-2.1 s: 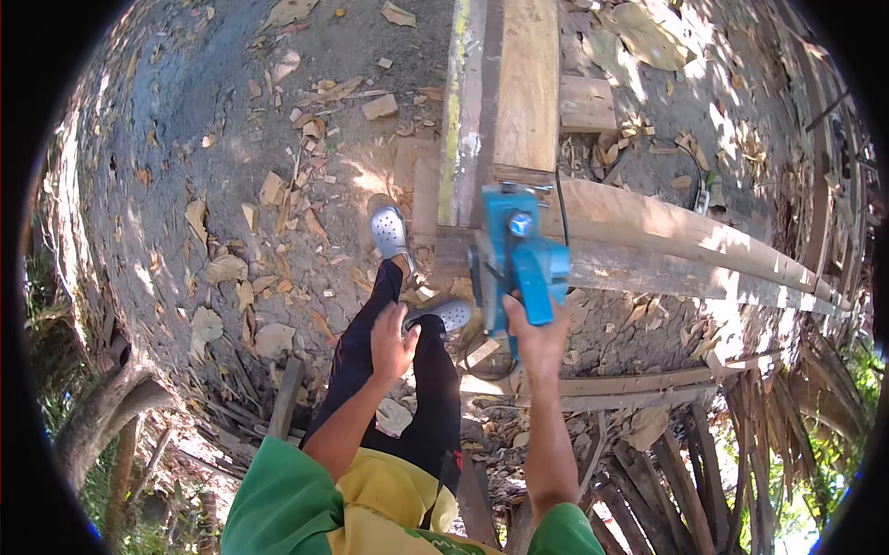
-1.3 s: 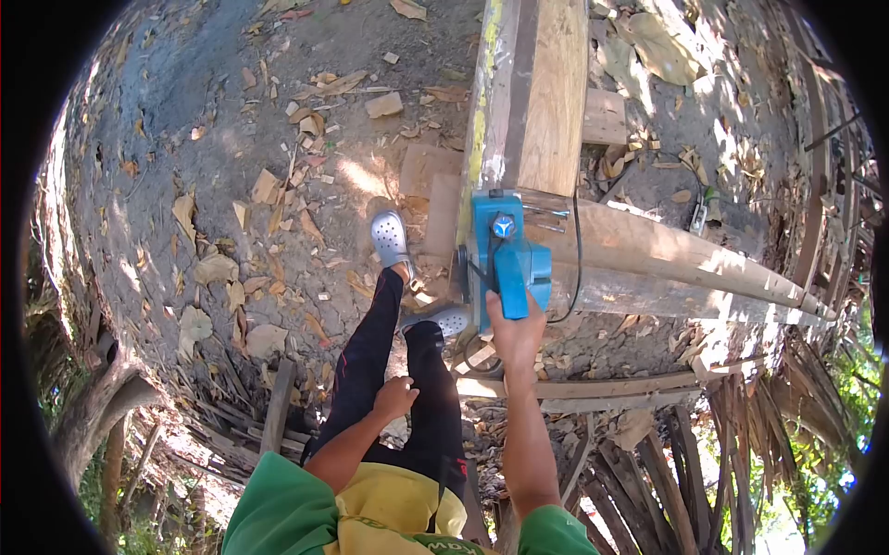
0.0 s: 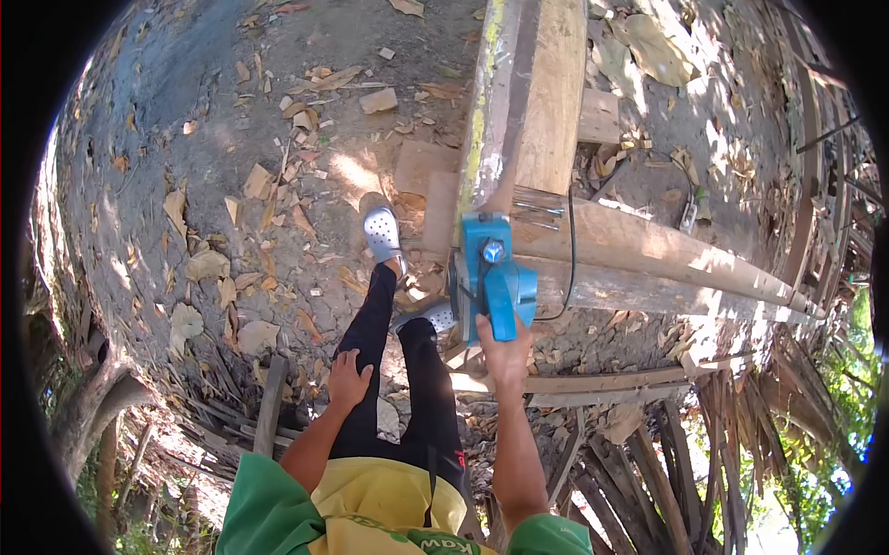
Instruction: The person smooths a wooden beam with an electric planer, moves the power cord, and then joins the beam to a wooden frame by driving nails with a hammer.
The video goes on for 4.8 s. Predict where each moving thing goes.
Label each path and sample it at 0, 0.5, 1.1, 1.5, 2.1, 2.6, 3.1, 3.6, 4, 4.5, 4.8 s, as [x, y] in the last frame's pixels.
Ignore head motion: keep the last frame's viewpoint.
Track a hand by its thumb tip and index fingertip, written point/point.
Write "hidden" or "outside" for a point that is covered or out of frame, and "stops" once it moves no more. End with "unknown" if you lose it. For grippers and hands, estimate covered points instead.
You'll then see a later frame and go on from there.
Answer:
blue electric planer: [496, 280] [511, 172] [497, 272] [505, 211] [493, 215] [483, 197] [502, 261] [503, 227] [513, 162] [520, 75] [577, 160]
left hand: [369, 368]/[356, 349] [366, 366]/[353, 348] [369, 365]/[356, 348] [369, 362]/[356, 346] [366, 366]/[353, 350] [365, 361]/[352, 345] [370, 364]/[356, 349] [372, 359]/[359, 344] [369, 356]/[357, 341] [367, 348]/[355, 333] [450, 296]/[447, 252]
right hand: [482, 320]/[488, 321] [509, 176]/[512, 193] [482, 308]/[488, 309] [494, 234]/[496, 245] [486, 228]/[486, 241] [471, 216]/[476, 228] [492, 289]/[495, 295] [490, 260]/[494, 263] [505, 182]/[509, 199] [527, 55]/[527, 72] [598, 161]/[595, 172]

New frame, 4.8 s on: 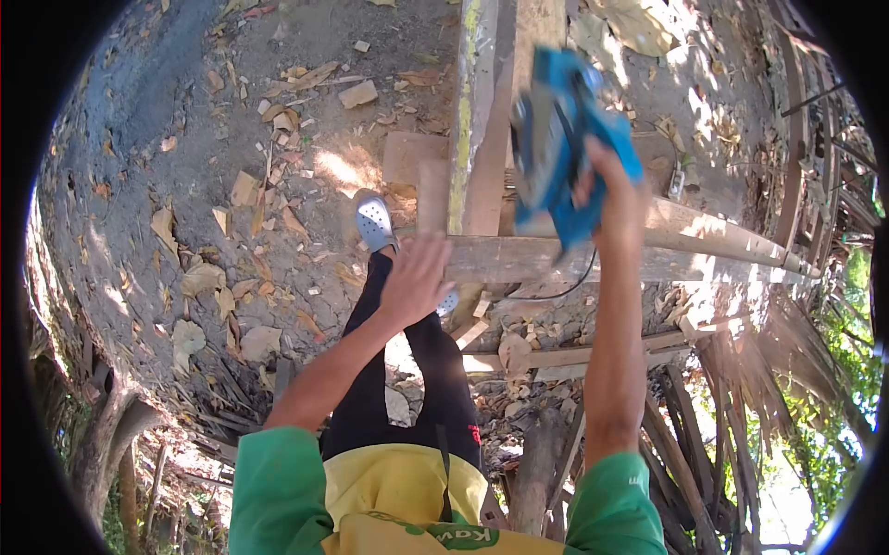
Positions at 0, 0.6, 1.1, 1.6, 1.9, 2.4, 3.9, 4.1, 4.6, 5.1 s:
blue electric planer: [569, 146] [646, 434] [597, 487] [440, 499] [386, 401] hidden hidden hidden hidden hidden
black power cord: [572, 287] [572, 287] [577, 316] hidden hidden hidden hidden hidden hidden hidden
left hand: [452, 284]/[445, 241] [510, 285]/[501, 238] [595, 330]/[578, 347] unknown
right hand: [591, 146]/[587, 156] [674, 467]/[672, 453] [625, 507]/[620, 503] [506, 499]/[491, 505] [490, 431]/[463, 438] unknown

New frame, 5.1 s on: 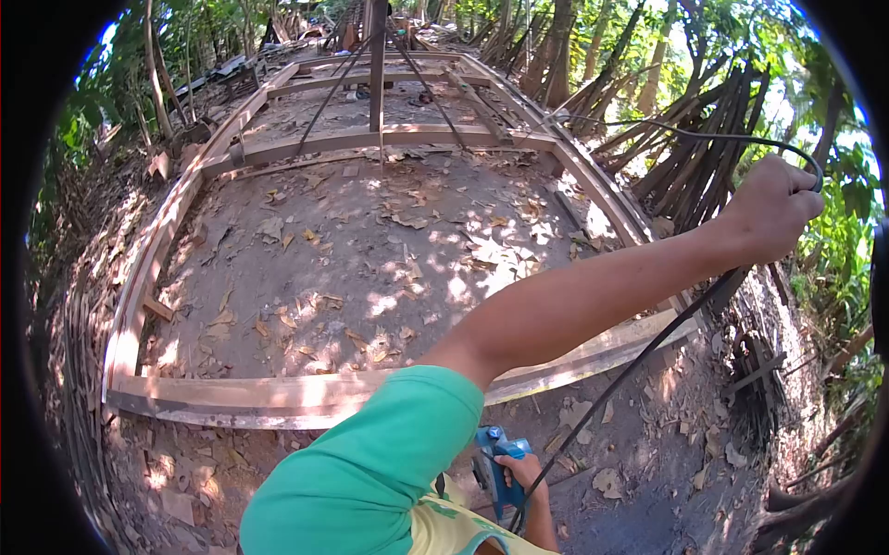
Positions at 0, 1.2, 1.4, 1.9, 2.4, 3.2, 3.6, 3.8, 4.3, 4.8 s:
blue electric planer: [501, 469] [547, 481] [611, 498] [621, 490] [616, 467] [557, 438] [453, 466] [379, 472] [204, 375] [83, 310]
black power cord: [722, 282] [348, 194] [420, 224] [655, 289] [641, 192] [157, 509] [145, 449] [179, 371] [200, 410] [157, 386]
white power strip: hidden [499, 220] [502, 216] hidden hidden [456, 207] [286, 237] [302, 265] [302, 265] hidden
left hand: [812, 202]/[807, 215] [379, 114]/[390, 129] [461, 162]/[464, 168] [683, 265]/[681, 271] [779, 175]/[773, 184] outside/[175, 548] [131, 472]/[139, 467] [145, 393]/[155, 394] [159, 390]/[159, 395] [127, 394]/[129, 391]
right hand: [499, 456]/[507, 470] [562, 469]/[561, 475] [612, 484]/[612, 492] [621, 485]/[622, 493] [611, 457]/[615, 466] [540, 445]/[558, 447] [438, 465]/[458, 467] [371, 467]/[387, 470] [200, 368]/[206, 370] [82, 310]/[88, 306]

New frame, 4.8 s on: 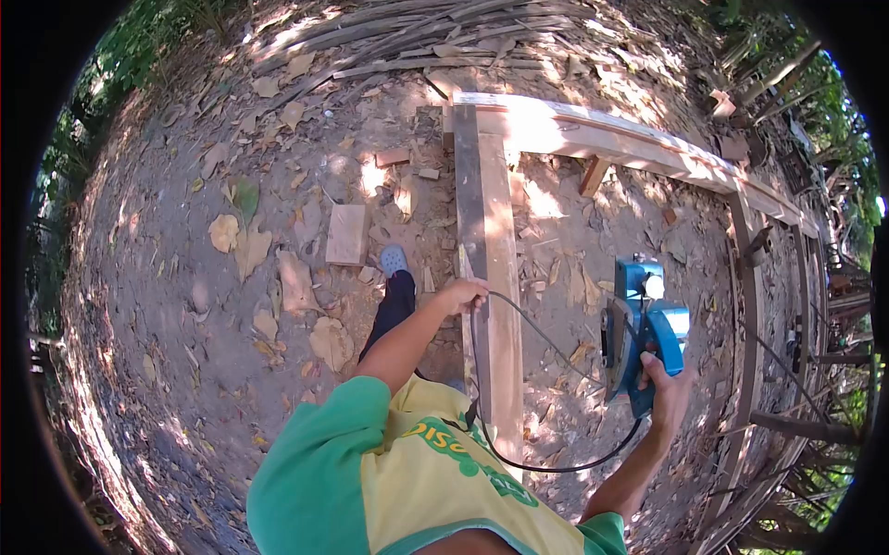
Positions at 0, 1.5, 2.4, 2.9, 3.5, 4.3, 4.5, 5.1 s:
blue electric planer: [645, 330] [473, 131] [468, 94] [475, 150] [469, 100] [465, 138] [462, 113] [458, 92]
black power cord: [507, 301] [480, 101] stops
left hand: [485, 293]/[490, 289] [416, 201]/[400, 199] [414, 208]/[400, 204] stops
right hand: [646, 354]/[648, 351] [468, 136]/[472, 140] [467, 93]/[468, 97] [470, 155]/[474, 157] [468, 102]/[471, 107] [461, 142]/[464, 145] [460, 117]/[462, 120] [457, 94]/[458, 97]

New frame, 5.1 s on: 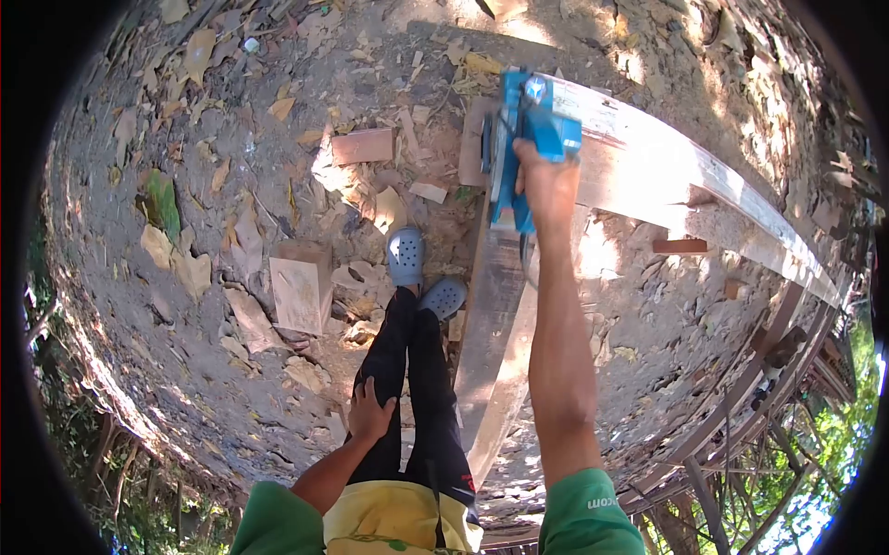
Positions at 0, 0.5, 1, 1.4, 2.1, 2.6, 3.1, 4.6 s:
blue electric planer: [528, 146] [506, 258] [525, 147] [524, 168] [513, 229] [528, 136] [523, 265] [510, 322]
right hand: [523, 148]/[522, 169] [490, 297]/[498, 298] [517, 161]/[520, 180] [511, 183]/[514, 188] [497, 268]/[502, 273] [519, 153]/[523, 170] [503, 306]/[512, 304] [493, 360]/[503, 352]

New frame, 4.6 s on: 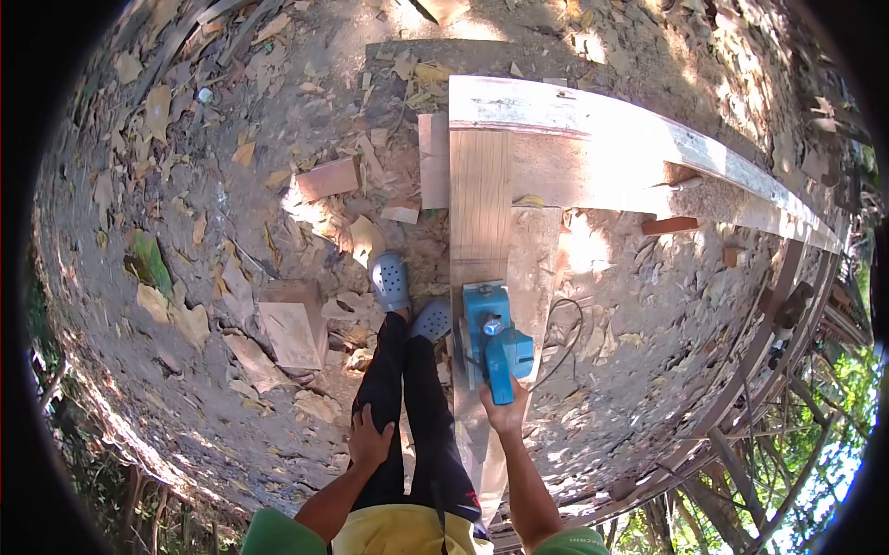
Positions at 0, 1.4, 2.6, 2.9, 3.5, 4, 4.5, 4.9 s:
blue electric planer: [493, 343] [506, 182] [510, 150] [503, 196] [473, 247] [472, 151] [477, 286] [473, 289]
right hand: [481, 383]/[490, 373] [500, 195]/[502, 212] [507, 152]/[512, 176] [494, 212]/[496, 231] [464, 288]/[472, 290] [465, 162]/[474, 178] [464, 332]/[472, 328] [461, 336]/[470, 333]

